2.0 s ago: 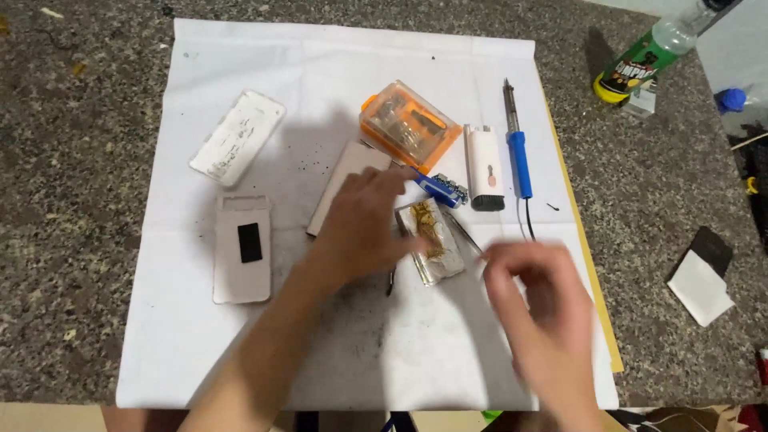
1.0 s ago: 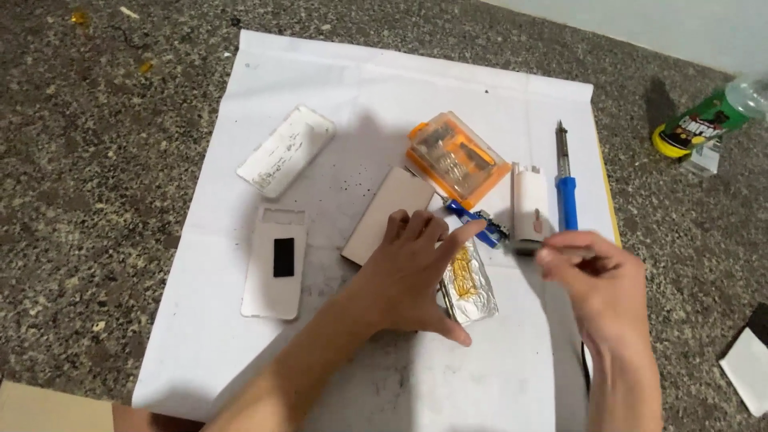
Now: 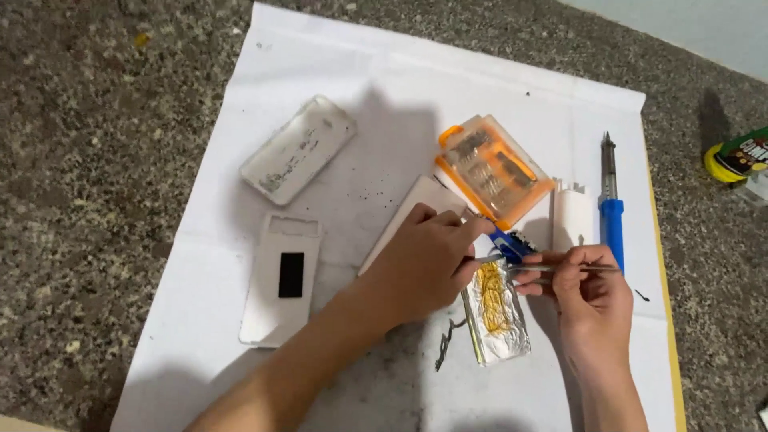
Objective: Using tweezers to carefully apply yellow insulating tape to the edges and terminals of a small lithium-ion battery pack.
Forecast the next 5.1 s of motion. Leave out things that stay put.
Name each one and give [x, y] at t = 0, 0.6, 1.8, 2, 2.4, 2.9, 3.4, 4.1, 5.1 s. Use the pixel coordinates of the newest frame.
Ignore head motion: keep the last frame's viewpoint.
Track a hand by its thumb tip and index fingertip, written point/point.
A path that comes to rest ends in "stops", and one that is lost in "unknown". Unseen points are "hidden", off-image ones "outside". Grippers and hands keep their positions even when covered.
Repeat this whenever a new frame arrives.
metal tweezers: [564, 268] [552, 271] [547, 277] [547, 277] [543, 273] [540, 273] [539, 284] [538, 285] [544, 276]
left hand: [473, 261]/[487, 231] [473, 255]/[484, 228] [469, 253]/[484, 228] [468, 253]/[484, 227] [469, 253]/[483, 227] [468, 251]/[483, 226] [467, 250]/[484, 226] [469, 252]/[484, 226] outside
right hand: [566, 258]/[565, 265] [526, 271]/[543, 272] [518, 272]/[532, 276] [518, 272]/[531, 277] [518, 272]/[534, 269] [513, 274]/[525, 271] [514, 290]/[524, 287] stops

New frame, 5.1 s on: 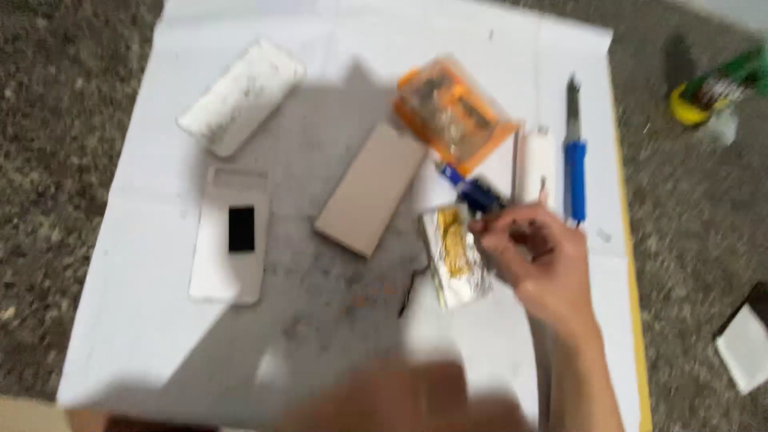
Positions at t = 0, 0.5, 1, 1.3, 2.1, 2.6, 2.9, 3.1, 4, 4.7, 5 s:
metal tweezers: [510, 226] [515, 236] [510, 230] [508, 226] [513, 222] [521, 218] stops
right hand: [477, 241]/[488, 237] [487, 240]/[502, 233] [487, 234]/[498, 226] [485, 232]/[500, 225] [487, 228]/[499, 220] [494, 223]/[507, 220] [500, 224]/[512, 218] [501, 223]/[515, 213] stops

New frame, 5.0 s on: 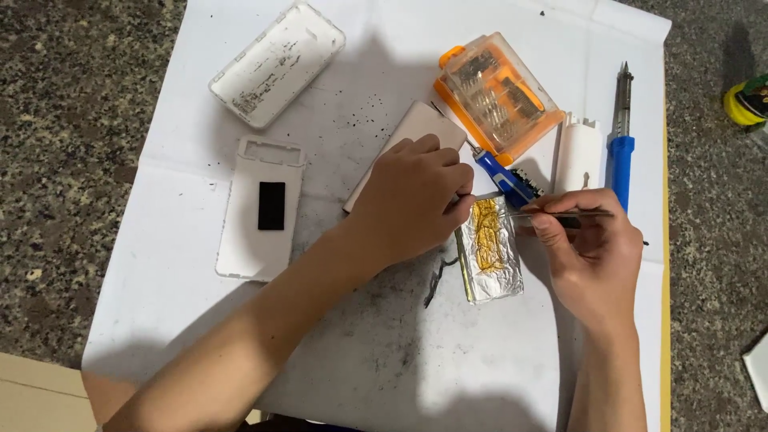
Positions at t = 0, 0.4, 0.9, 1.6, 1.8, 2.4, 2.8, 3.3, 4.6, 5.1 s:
metal tweezers: [562, 214] [562, 215] [560, 216] [571, 226] [572, 227] [570, 230] [571, 230] [574, 228] [506, 249] [502, 250]
left hand: [466, 193]/[455, 195] [465, 193]/[456, 196] [466, 193]/[456, 195] [467, 193]/[456, 196] [468, 194]/[457, 196] [469, 193]/[458, 196] [470, 194]/[459, 193] [467, 193]/[456, 197] [438, 270]/[438, 265] [439, 278]/[435, 268]
right hand: [535, 215]/[554, 209] [534, 218]/[553, 210] [530, 217]/[553, 211] [561, 230]/[574, 225] [556, 233]/[568, 226] [551, 233]/[561, 228] [555, 237]/[567, 228] [549, 240]/[568, 223] [488, 260]/[499, 253] [483, 260]/[496, 253]

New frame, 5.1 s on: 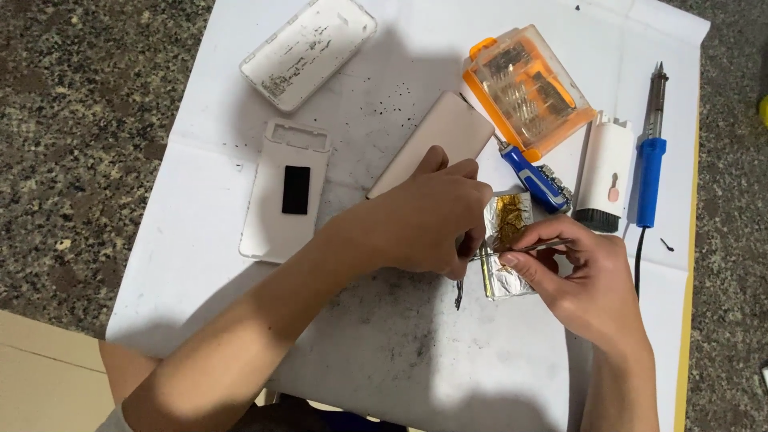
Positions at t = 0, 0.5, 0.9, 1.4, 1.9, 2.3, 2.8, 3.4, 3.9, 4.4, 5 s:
metal tweezers: [523, 250] [526, 249] [523, 249] [584, 228] [579, 225] stops
left hand: [457, 275]/[454, 265] [454, 273]/[452, 266] [452, 273]/[452, 266] [454, 266]/[449, 263] [455, 277]/[453, 271] [457, 280]/[451, 271] [488, 212]/[498, 193] [488, 211]/[481, 203] stops
right hand: [503, 259]/[517, 252] [509, 259]/[522, 254] [507, 256]/[521, 255] [553, 232]/[572, 221] [552, 231]/[570, 221] [547, 230]/[566, 220] stops

